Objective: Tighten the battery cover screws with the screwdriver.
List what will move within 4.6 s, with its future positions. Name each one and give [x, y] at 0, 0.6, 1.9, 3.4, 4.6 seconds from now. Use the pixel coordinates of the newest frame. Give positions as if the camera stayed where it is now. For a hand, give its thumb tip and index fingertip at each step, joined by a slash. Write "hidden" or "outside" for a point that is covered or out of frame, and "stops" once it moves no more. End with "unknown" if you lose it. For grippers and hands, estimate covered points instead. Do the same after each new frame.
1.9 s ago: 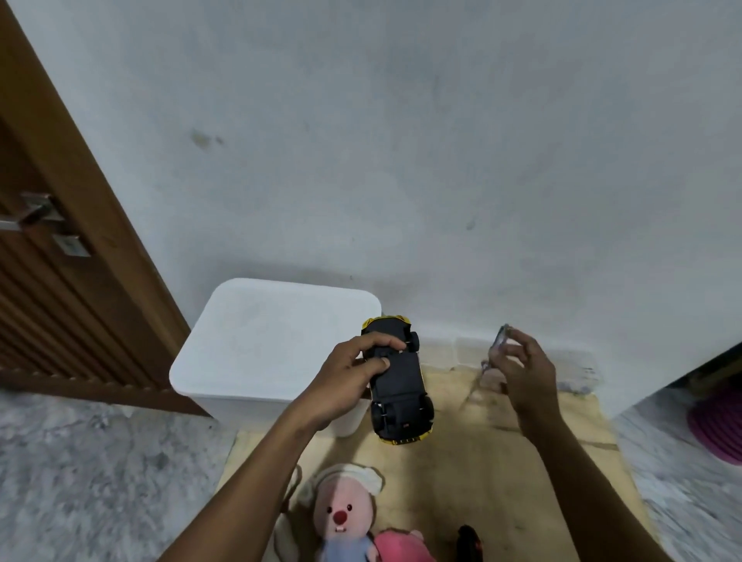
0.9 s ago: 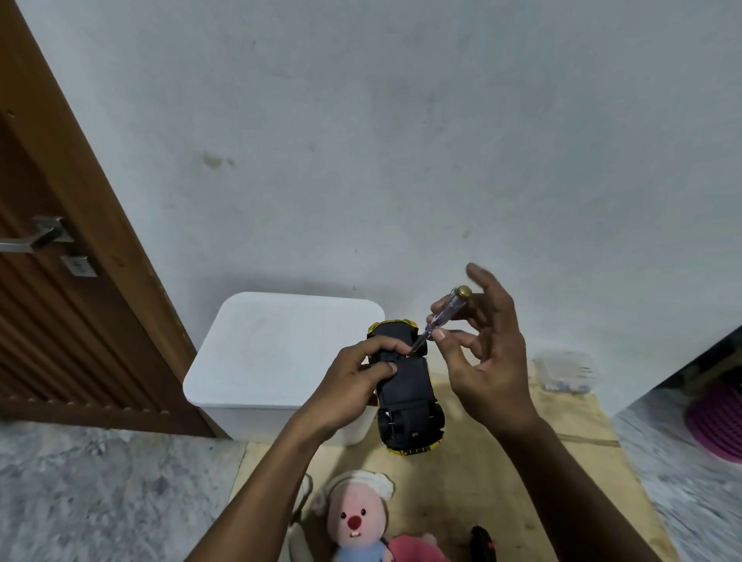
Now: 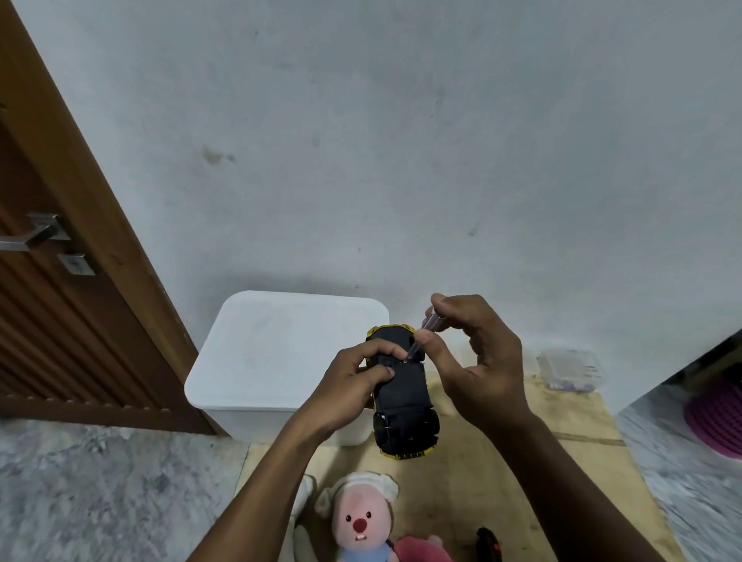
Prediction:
gold toy car: [401, 392] [400, 390] [393, 392] [387, 386] [391, 385]
clear-handled screwdriver: [425, 329] [423, 329] [416, 335] [410, 330] [420, 324]
left hand: [386, 371]/[406, 361] [385, 369]/[402, 359] [379, 371]/[397, 361] [372, 365]/[392, 356] [378, 365]/[397, 354]

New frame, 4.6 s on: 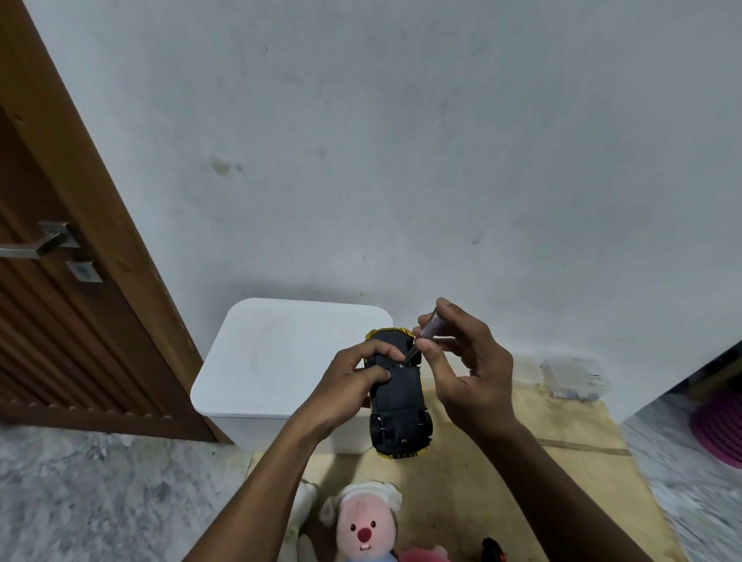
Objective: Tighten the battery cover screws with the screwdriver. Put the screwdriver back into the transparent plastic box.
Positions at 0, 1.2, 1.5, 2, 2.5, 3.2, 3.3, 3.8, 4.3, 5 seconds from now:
gold toy car: [397, 393] [389, 375] [402, 367] [440, 372] [450, 424] [433, 455] stops
clear-handled screwdriver: [425, 333] [492, 303] [508, 316] [532, 319] [515, 340] [471, 359] [460, 360] [438, 374] [440, 372] hidden
transparent plastic box: hidden [440, 361] [440, 361] [440, 361] [440, 361] [440, 361] [440, 361] [435, 358] [432, 355] [441, 343]
left hand: [383, 373]/[402, 362] [378, 335]/[388, 337] [387, 329]/[404, 332] [450, 352]/[434, 322] [475, 417]/[439, 383] [460, 399]/[436, 376] [441, 389]/[431, 360] [412, 383]/[415, 352] [406, 372]/[414, 345] [418, 342]/[424, 327]
right hand: [425, 341]/[443, 296] [488, 305]/[528, 265] [502, 315]/[542, 277] [527, 319]/[560, 280] [510, 342]/[519, 307] [471, 364]/[459, 350] [459, 371]/[450, 356] [444, 377]/[439, 359] [448, 380]/[438, 353] [441, 365]/[426, 355]

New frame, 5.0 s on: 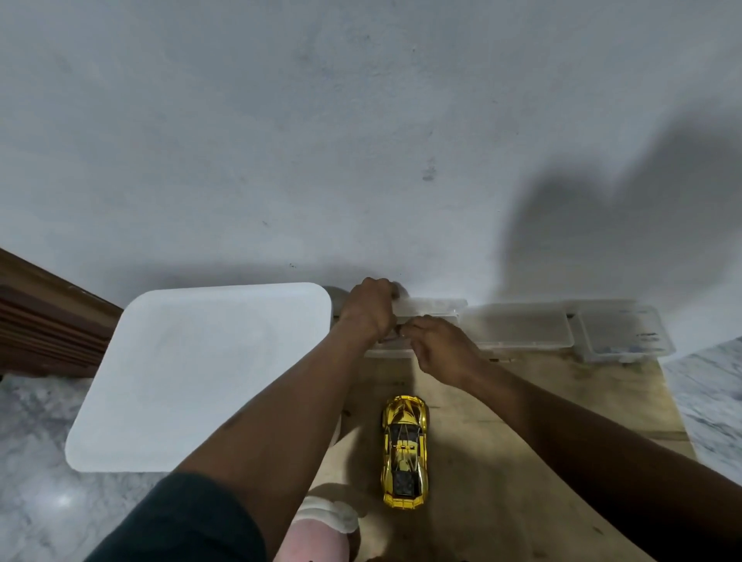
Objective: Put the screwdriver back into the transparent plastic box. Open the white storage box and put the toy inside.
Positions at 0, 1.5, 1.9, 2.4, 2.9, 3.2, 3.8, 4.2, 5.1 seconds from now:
white storage box lid: [206, 373] [206, 373] [206, 373] [206, 373] [216, 376] [216, 375] [211, 359] [449, 378] [591, 488]
transparent plastic box: [412, 317] [412, 333] stops
left hand: [382, 316]/[394, 289] [374, 365]/[389, 323] [419, 330]/[411, 309] [194, 300]/[198, 303] [123, 357]/[126, 365] [118, 356]/[124, 361] [81, 336]/[99, 346] [315, 348]/[319, 352] [513, 460]/[476, 445]
right hand: [417, 342]/[397, 330] [439, 356]/[429, 337] [454, 336]/[451, 322] [321, 331]/[336, 309] [292, 342]/[329, 330] [272, 346]/[316, 340] [289, 304]/[354, 277] [551, 320]/[606, 316] [660, 444]/[699, 447]

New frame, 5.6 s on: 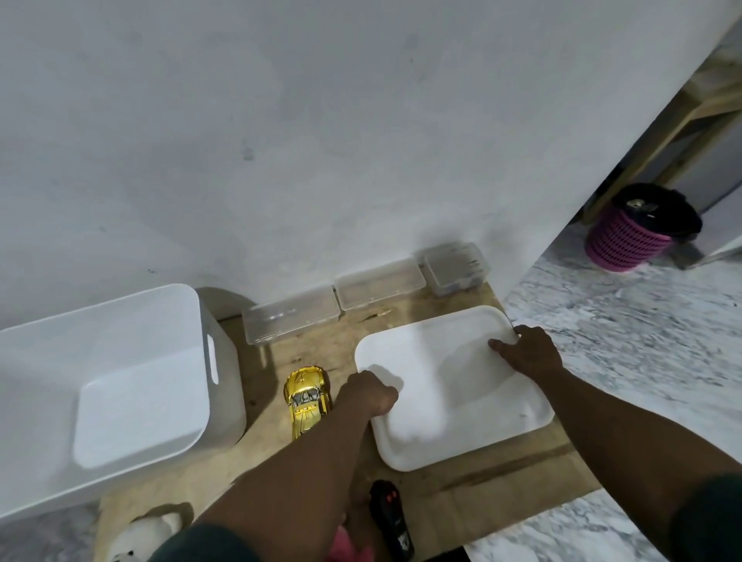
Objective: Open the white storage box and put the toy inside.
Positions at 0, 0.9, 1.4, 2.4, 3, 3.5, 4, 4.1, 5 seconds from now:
white teddy bear: [144, 540] outside outside [56, 412] [118, 414] [91, 446] stops
pink beaver plush in blue outfit: hidden [253, 548] [229, 548] [120, 388] [174, 402] [183, 387] stops
bright pink dolphin plush: [347, 547] [347, 547] [347, 547] [347, 547] [347, 547] [347, 547] [347, 547] [355, 548] [172, 435]
small black toy vehicle: [391, 519] [391, 519] [391, 519] [391, 519] [391, 519] [391, 519] [391, 519] [392, 522] [242, 397]
left hand: [391, 386]/[368, 384] [161, 542]/[152, 517] [144, 560]/[108, 530] [44, 381]/[5, 353] [107, 388]/[87, 367] [130, 348]/[142, 348] [335, 490]/[324, 485] [358, 519]/[321, 512] [176, 452]/[167, 415]
right hand: [490, 340]/[515, 332] outside/[227, 499] outside/[177, 504] [49, 398]/[83, 337] [121, 386]/[151, 346] [168, 329]/[169, 336] [349, 498]/[359, 475] [358, 521]/[371, 474] [212, 436]/[218, 375]

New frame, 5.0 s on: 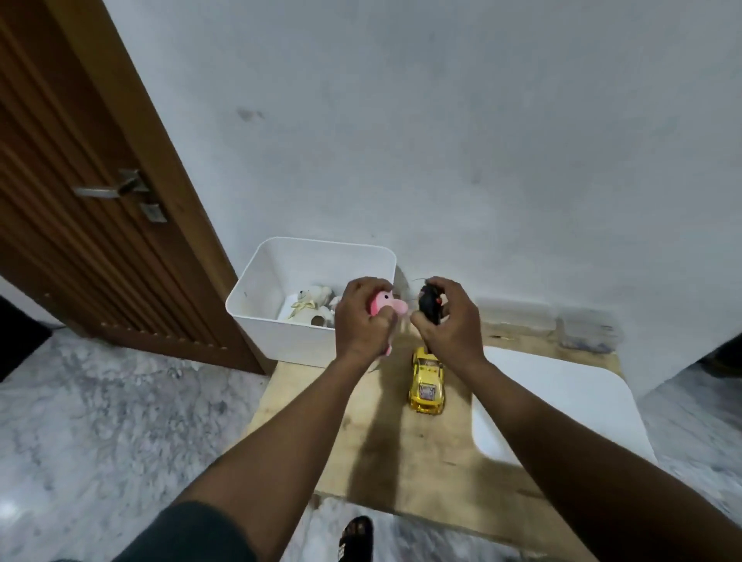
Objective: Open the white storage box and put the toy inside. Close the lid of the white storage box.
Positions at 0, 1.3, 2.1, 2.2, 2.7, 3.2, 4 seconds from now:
white storage box lid: [562, 411] [562, 411] [562, 411] [562, 411] [550, 416] [570, 363] [325, 263]
bright pink dolphin plush: [384, 308] [313, 304] [313, 304] [313, 304] [313, 304] [313, 304] hidden
small black toy vehicle: [431, 304] [338, 316] [338, 316] [338, 316] [338, 316] [338, 316] hidden
left hand: [388, 314]/[391, 293] [325, 278]/[323, 269] [500, 362]/[491, 372] [498, 382]/[482, 388] [488, 383]/[471, 388] [491, 315]/[483, 325] [252, 230]/[252, 237]
right hand: [413, 312]/[425, 284] [334, 279]/[347, 272] [609, 382]/[607, 375] [620, 398]/[624, 391] [627, 402]/[641, 415] [652, 346]/[660, 368] [389, 242]/[408, 247]

